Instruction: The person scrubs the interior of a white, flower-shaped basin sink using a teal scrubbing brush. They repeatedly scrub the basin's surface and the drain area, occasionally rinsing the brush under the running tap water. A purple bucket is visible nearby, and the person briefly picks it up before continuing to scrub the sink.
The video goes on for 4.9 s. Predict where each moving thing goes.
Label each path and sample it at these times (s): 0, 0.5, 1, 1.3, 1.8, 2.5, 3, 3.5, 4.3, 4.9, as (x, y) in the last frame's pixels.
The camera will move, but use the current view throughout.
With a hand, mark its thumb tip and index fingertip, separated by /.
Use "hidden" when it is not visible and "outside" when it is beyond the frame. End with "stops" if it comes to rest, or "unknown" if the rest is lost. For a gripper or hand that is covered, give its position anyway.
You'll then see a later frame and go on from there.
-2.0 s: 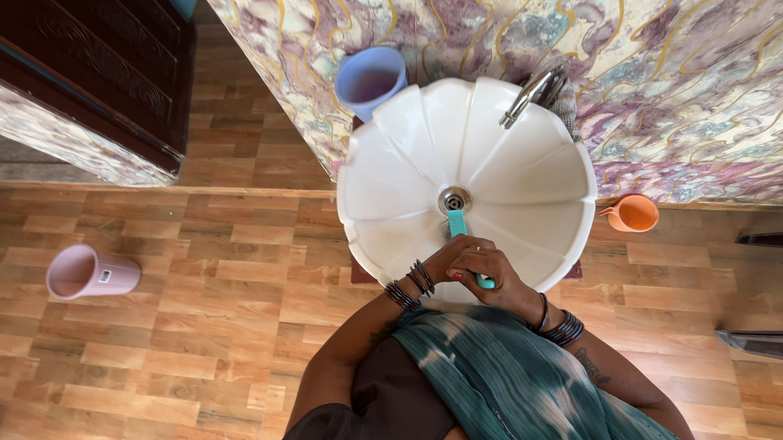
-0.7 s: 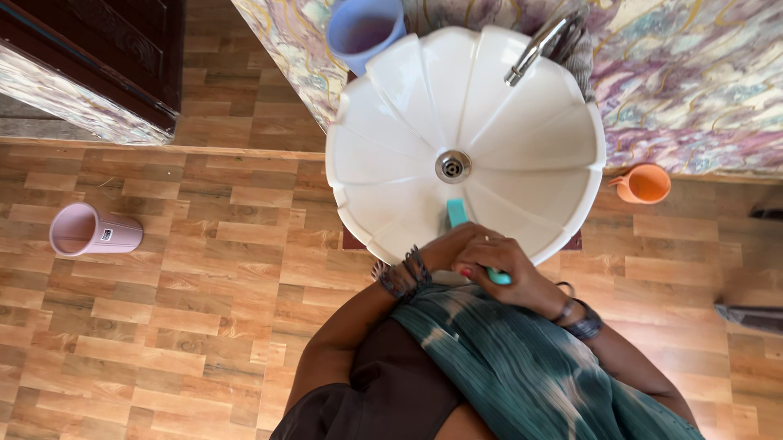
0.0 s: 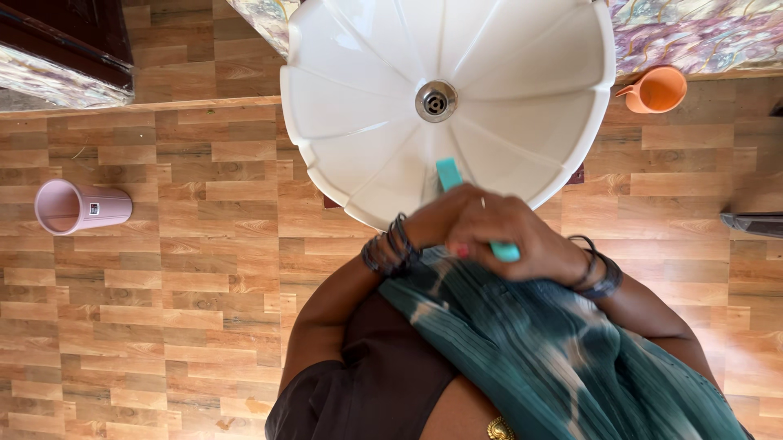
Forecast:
teal scrubbing brush: (451, 181) (442, 157) (447, 148) (426, 183) (390, 188) (454, 192) (467, 175) (444, 130) (424, 188) (359, 137)
left hand: (492, 236)/(493, 217) (486, 211)/(490, 189) (485, 200)/(479, 184) (473, 231)/(468, 213) (460, 221)/(454, 209) (499, 253)/(502, 231) (535, 207)/(553, 195) (505, 167)/(505, 151) (484, 229)/(488, 214) (390, 187)/(385, 181)
right hand: (458, 246)/(458, 247) (447, 217)/(442, 217) (450, 204)/(445, 204) (463, 235)/(456, 238) (444, 222)/(440, 227) (475, 245)/(476, 253) (513, 199)/(507, 201) (474, 164)/(471, 170) (478, 269)/(476, 268) (386, 249)/(386, 244)

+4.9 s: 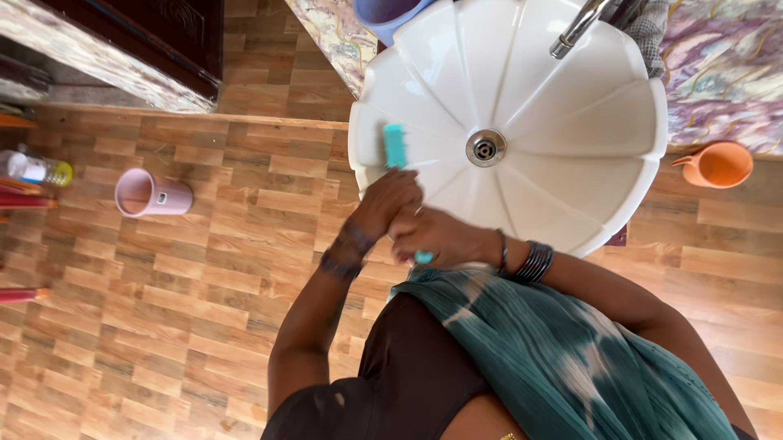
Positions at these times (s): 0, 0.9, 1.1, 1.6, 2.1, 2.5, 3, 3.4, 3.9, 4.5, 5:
teal scrubbing brush: (396, 156) (473, 168) (464, 158) (452, 131) (481, 111) (506, 84) (517, 114) (533, 110) (558, 53) (547, 58) (523, 51)
left hand: (417, 208)/(413, 202) (459, 211)/(470, 209) (451, 197)/(466, 188) (457, 174)/(459, 175) (498, 167)/(491, 161) (520, 140)/(519, 136) (520, 182)/(517, 184) (520, 182)/(515, 178) (540, 127)/(546, 123) (533, 128)/(532, 129) (525, 120)/(525, 122)
right hand: (405, 262)/(406, 257) (407, 232)/(415, 229) (399, 225)/(404, 220) (391, 202)/(402, 203) (445, 181)/(451, 185) (464, 157)/(466, 160) (450, 203)/(465, 200) (448, 191)/(468, 190) (467, 165)/(479, 164) (470, 172)/(479, 169) (472, 172)/(473, 164)

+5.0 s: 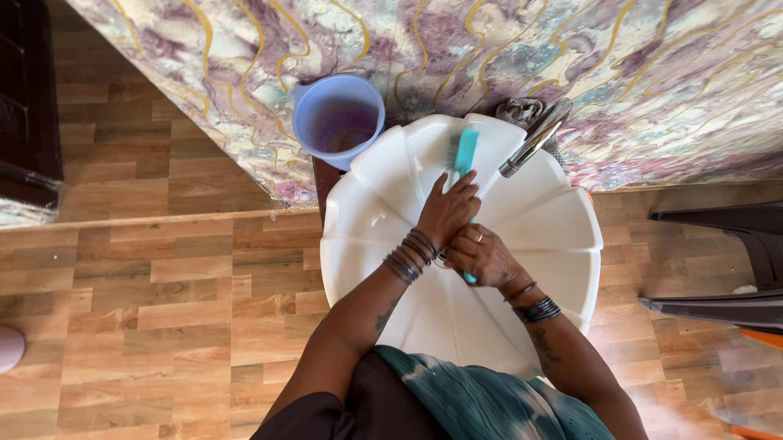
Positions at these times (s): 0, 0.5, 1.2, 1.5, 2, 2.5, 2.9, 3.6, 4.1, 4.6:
teal scrubbing brush: (465, 159) (441, 191) (450, 175) (454, 167) (457, 169) (453, 174) (452, 184) (453, 192) (456, 171) (487, 185)
left hand: (469, 208)/(468, 209) (461, 226)/(458, 228) (463, 218)/(460, 220) (463, 212)/(458, 215) (465, 214)/(461, 217) (466, 215)/(462, 219) (466, 225)/(463, 226) (468, 230)/(462, 234) (467, 217)/(464, 219) (486, 225)/(487, 228)
right hand: (446, 262)/(448, 257) (450, 275)/(450, 270) (449, 269)/(449, 263) (446, 264)/(446, 258) (448, 268)/(448, 263) (447, 268)/(447, 263) (444, 273)/(449, 268) (446, 278)/(448, 272) (442, 266)/(448, 261) (439, 272)/(451, 270)

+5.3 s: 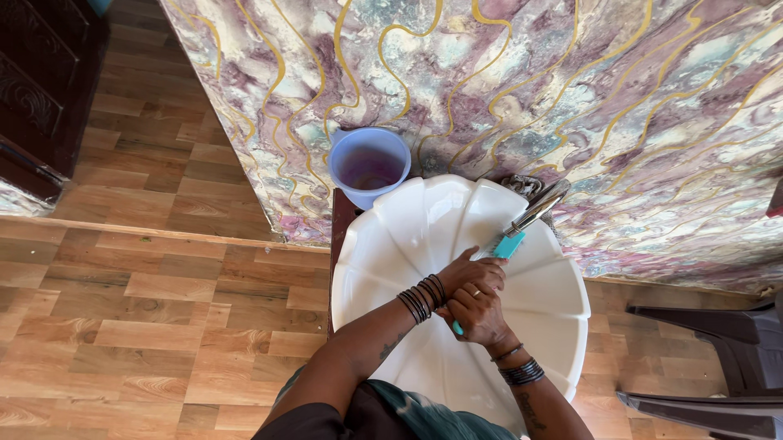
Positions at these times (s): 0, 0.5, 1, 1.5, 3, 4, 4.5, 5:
teal scrubbing brush: (504, 251) (513, 262) (505, 274) (495, 272) (495, 267) (501, 250) (500, 252) (495, 259)
left hand: (488, 290)/(493, 290) (495, 303)/(504, 300) (491, 303)/(502, 299) (487, 301)/(482, 303) (484, 304)/(489, 303) (486, 287)/(488, 288) stops

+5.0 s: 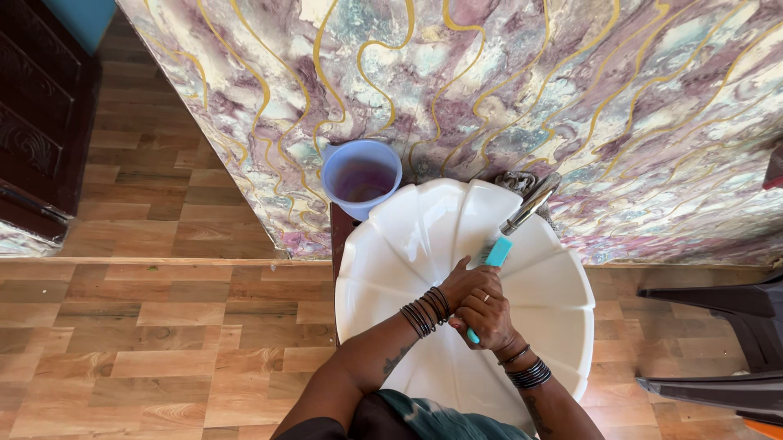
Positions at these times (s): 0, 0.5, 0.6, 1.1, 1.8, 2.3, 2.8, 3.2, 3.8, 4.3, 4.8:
teal scrubbing brush: (495, 257) (495, 260) (495, 260) (468, 254) (470, 243) (466, 241) (479, 225) (471, 235) (461, 236) (456, 240) (458, 223)
left hand: (491, 292)/(495, 289) (488, 297)/(486, 298) (489, 296)/(490, 295) (473, 288)/(470, 290) (473, 282)/(471, 286) (472, 276)/(468, 280) (475, 266)/(472, 270) (473, 277)/(471, 279) (467, 274)/(464, 276) (465, 273)/(461, 275) (461, 265)/(456, 268)
right hand: (448, 317)/(459, 316) (448, 321)/(459, 320) (446, 321)/(459, 320) (448, 325)/(453, 320) (451, 317)/(456, 313) (453, 311)/(456, 309) (455, 303)/(457, 300) (451, 315)/(456, 312) (448, 312)/(452, 310) (448, 313)/(451, 309) (444, 309)/(446, 304)

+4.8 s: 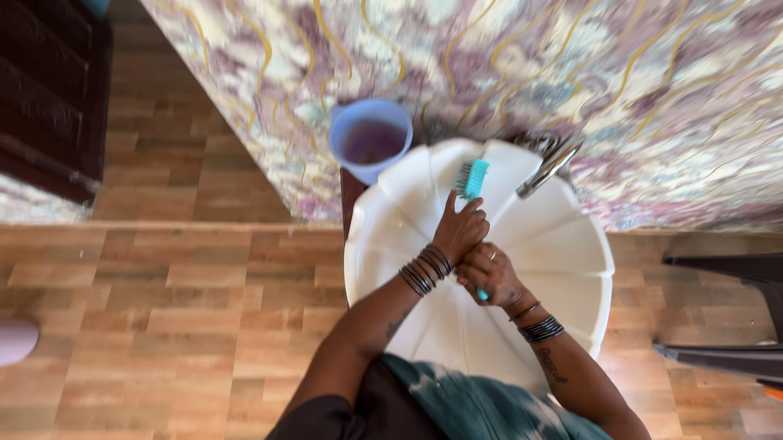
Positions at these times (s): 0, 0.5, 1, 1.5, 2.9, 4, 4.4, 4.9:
left hand: (478, 230)/(473, 234) (472, 228)/(470, 224) (469, 234)/(469, 228) (466, 242)/(462, 236) (467, 228)/(465, 223) (471, 251)/(462, 248) (467, 239)/(462, 239) (466, 227)/(463, 225)
right hand: (458, 276)/(459, 272) (448, 280)/(452, 276) (446, 289)/(453, 282) (441, 287)/(453, 280) (443, 280)/(452, 275) (444, 296)/(457, 288) (442, 289)/(455, 280) (439, 284)/(450, 276)

